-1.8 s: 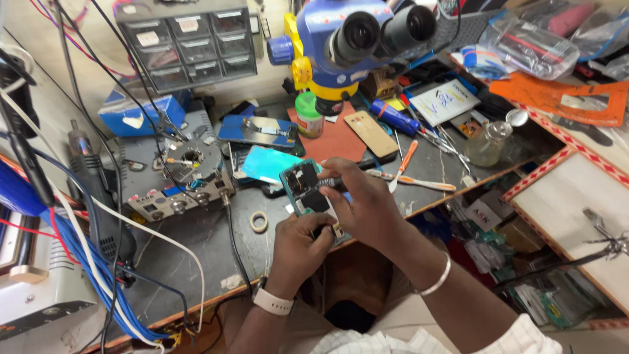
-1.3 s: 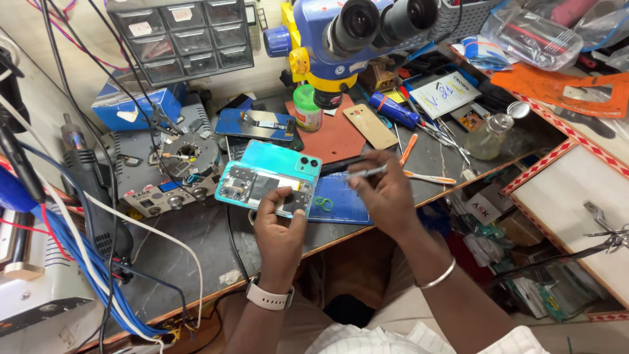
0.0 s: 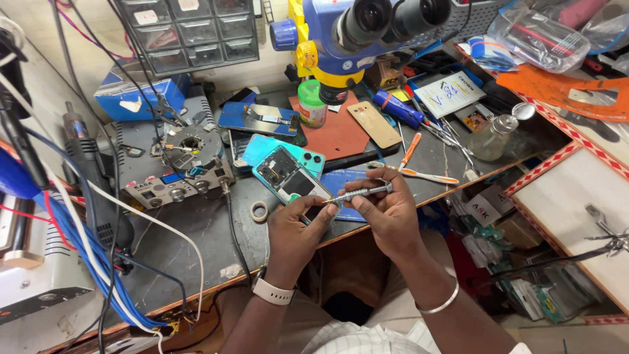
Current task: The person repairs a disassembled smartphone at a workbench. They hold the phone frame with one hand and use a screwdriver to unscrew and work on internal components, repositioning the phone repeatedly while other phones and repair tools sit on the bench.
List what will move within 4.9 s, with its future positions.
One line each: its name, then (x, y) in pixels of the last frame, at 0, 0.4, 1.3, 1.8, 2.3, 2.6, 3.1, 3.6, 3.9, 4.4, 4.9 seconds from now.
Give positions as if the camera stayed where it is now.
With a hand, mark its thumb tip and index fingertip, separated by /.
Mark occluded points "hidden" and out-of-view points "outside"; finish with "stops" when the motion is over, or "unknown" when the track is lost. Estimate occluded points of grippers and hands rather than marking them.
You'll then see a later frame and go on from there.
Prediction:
silver precision screwdriver: (361, 193) (363, 193) (362, 196) (365, 196) (366, 195) (366, 195) (368, 193) (365, 193) (367, 194) (370, 207) (359, 206)
left hand: (333, 208)/(324, 202) (328, 206)/(326, 200) (327, 207)/(324, 202) (331, 209)/(325, 204) (332, 208)/(326, 203) (332, 208)/(327, 203) (331, 208)/(327, 203) (331, 209)/(326, 202) (333, 210)/(324, 199) (313, 212)/(314, 186) (313, 214)/(315, 187)
right hand: (357, 201)/(368, 176) (358, 202)/(370, 178) (355, 206)/(367, 180) (357, 206)/(368, 180) (359, 205)/(371, 179) (359, 204)/(372, 179) (360, 202)/(373, 177) (358, 202)/(371, 177) (361, 202)/(374, 177) (360, 215)/(371, 190) (351, 215)/(361, 191)

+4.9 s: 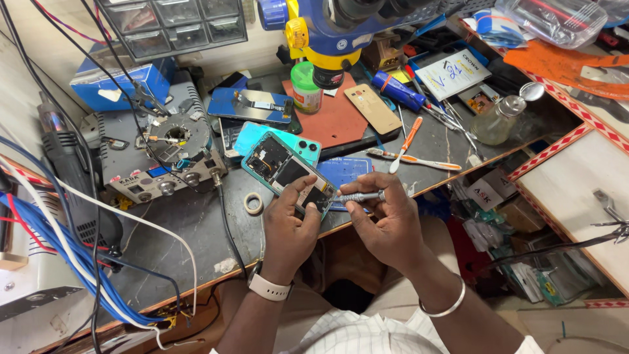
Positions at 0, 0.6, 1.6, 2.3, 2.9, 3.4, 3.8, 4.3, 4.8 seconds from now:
opened teal smartphone frame: (289, 176) (289, 174) (286, 171) (283, 171) (263, 184) (255, 187) (258, 185) (289, 174) (290, 173)
silver precision screwdriver: (359, 197) (352, 196) (340, 191) (337, 192) (363, 172) (334, 172) (345, 173) (369, 186) (366, 190)
left hand: (311, 205)/(312, 177) (312, 206)/(313, 178) (310, 205)/(308, 169) (309, 204)/(307, 169) (297, 205)/(290, 176) (292, 206)/(278, 172) (294, 206)/(281, 174) (327, 201)/(321, 188) (327, 201)/(325, 192)
right hand: (350, 206)/(361, 181) (343, 205)/(354, 183) (333, 200)/(341, 171) (327, 202)/(336, 174) (353, 181)/(364, 157) (329, 179)/(335, 158) (338, 181)/(345, 158) (364, 194)/(373, 171) (360, 198)/(370, 174)

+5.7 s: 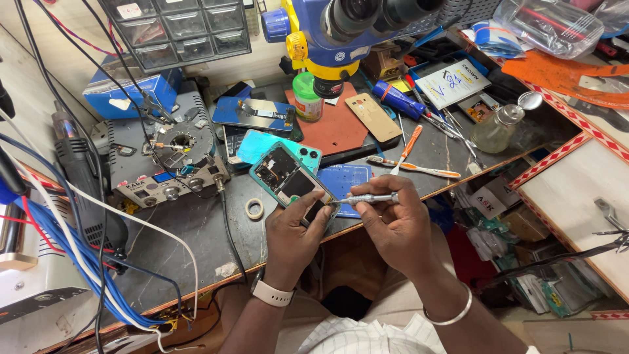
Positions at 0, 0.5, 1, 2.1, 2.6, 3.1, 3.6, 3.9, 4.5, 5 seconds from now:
opened teal smartphone frame: (294, 183) (288, 182) (288, 183) (283, 180) (275, 179) (255, 187) (248, 191) (247, 191) (249, 185) (264, 191)
silver precision screwdriver: (368, 199) (364, 210) (359, 210) (345, 196) (337, 192) (351, 173) (330, 173) (327, 175) (352, 178) (374, 178)
left hand: (326, 207)/(322, 192) (310, 212)/(313, 179) (311, 213)/(314, 180) (310, 215)/(303, 171) (308, 211)/(294, 167) (296, 207)/(272, 168) (290, 211)/(263, 174) (289, 211)/(263, 175) (287, 206)/(263, 167) (294, 220)/(273, 178)
right hand: (362, 206)/(373, 183) (357, 217)/(366, 197) (353, 218)/(362, 197) (335, 205)/(348, 177) (329, 204)/(338, 174) (340, 182)/(349, 162) (327, 180)/(331, 161) (326, 181)/(329, 168) (353, 182)/(356, 176) (377, 183)/(379, 174)

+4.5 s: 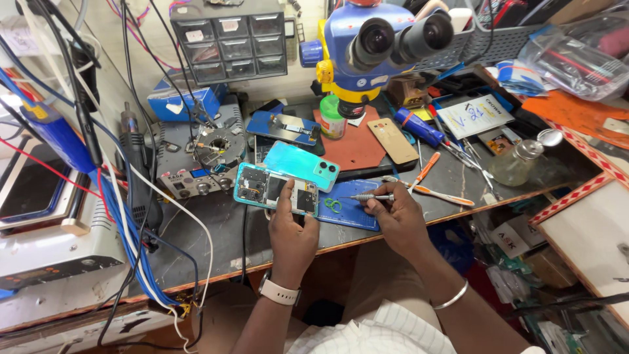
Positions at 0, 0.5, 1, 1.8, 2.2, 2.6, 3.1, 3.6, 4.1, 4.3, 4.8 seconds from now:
opened teal smartphone frame: (276, 192) (288, 199) (286, 187) (293, 188) (293, 186) (301, 185) (307, 187) (311, 187) stops
silver precision screwdriver: (371, 197) (393, 200) (408, 205) (384, 206) (371, 207) (379, 205) (376, 207) (375, 211) (378, 212) (376, 212) (372, 213)
left hand: (308, 215)/(291, 177) (312, 229)/(297, 189) (314, 221)/(300, 178) (318, 223)/(319, 196) (318, 209)/(317, 192) (323, 212)/(327, 202) (340, 216)/(335, 205) (340, 216)/(335, 211) (336, 214)/(334, 209) stops
right hand: (371, 201)/(375, 195) (394, 204)/(397, 197) (407, 210)/(412, 201) (381, 211)/(388, 203) (371, 213)/(377, 205) (379, 213)/(385, 203) (380, 214)/(385, 205) (378, 219)/(384, 209) (380, 220)/(386, 209) (378, 221)/(385, 209) (373, 221)/(381, 210)

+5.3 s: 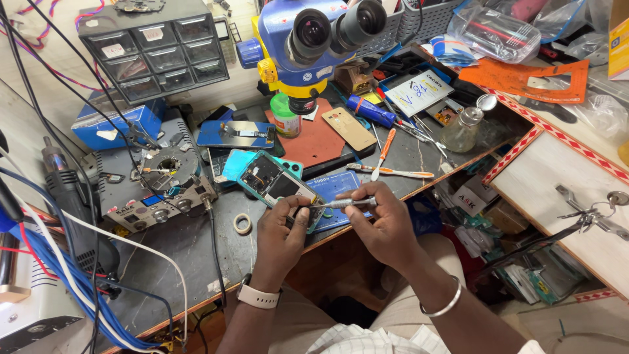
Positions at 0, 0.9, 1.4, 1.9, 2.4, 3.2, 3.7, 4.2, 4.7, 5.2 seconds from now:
opened teal smartphone frame: (280, 187) (281, 186) (280, 187) (273, 187) (265, 186) (260, 189) (254, 190) stops
silver precision screwdriver: (347, 203) (337, 217) (326, 214) (320, 209) (313, 206) (318, 203) (334, 189) (340, 191) (337, 191) (337, 196)
left hand: (305, 211)/(306, 201) (298, 217)/(306, 190) (297, 216)/(303, 188) (293, 214)/(296, 184) (287, 215)/(288, 185) (286, 213)/(281, 182) (281, 215)/(277, 187) (281, 214)/(279, 189) stops
right hand: (350, 209)/(355, 198) (338, 223)/(342, 210) (319, 225)/(327, 203) (314, 219)/(317, 196) (308, 218)/(309, 194) (314, 208)/(320, 189) (325, 197)/(333, 178) (330, 197)/(340, 177) (328, 199)/(337, 179) (331, 202)/(339, 182)

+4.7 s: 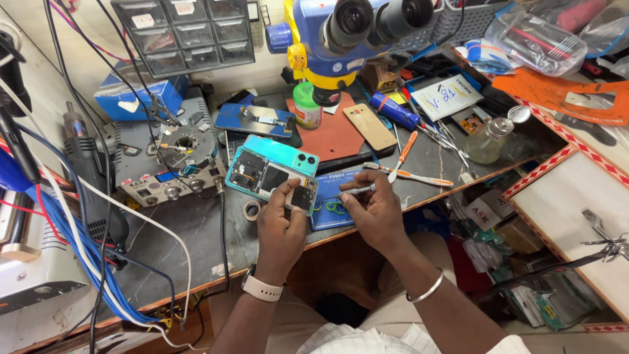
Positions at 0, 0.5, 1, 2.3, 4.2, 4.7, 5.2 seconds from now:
opened teal smartphone frame: (271, 181) (273, 182) (284, 181) (281, 180) hidden hidden outside
silver precision screwdriver: (355, 191) (355, 195) (354, 195) (346, 210) hidden outside outside
left hand: (298, 209)/(299, 182) (298, 209)/(300, 183) (320, 208)/(317, 201) (304, 209)/(311, 185) outside outside outside/(563, 334)
right hand: (345, 197)/(356, 179) (348, 201)/(359, 182) (348, 201)/(360, 181) (337, 217)/(347, 198) unknown

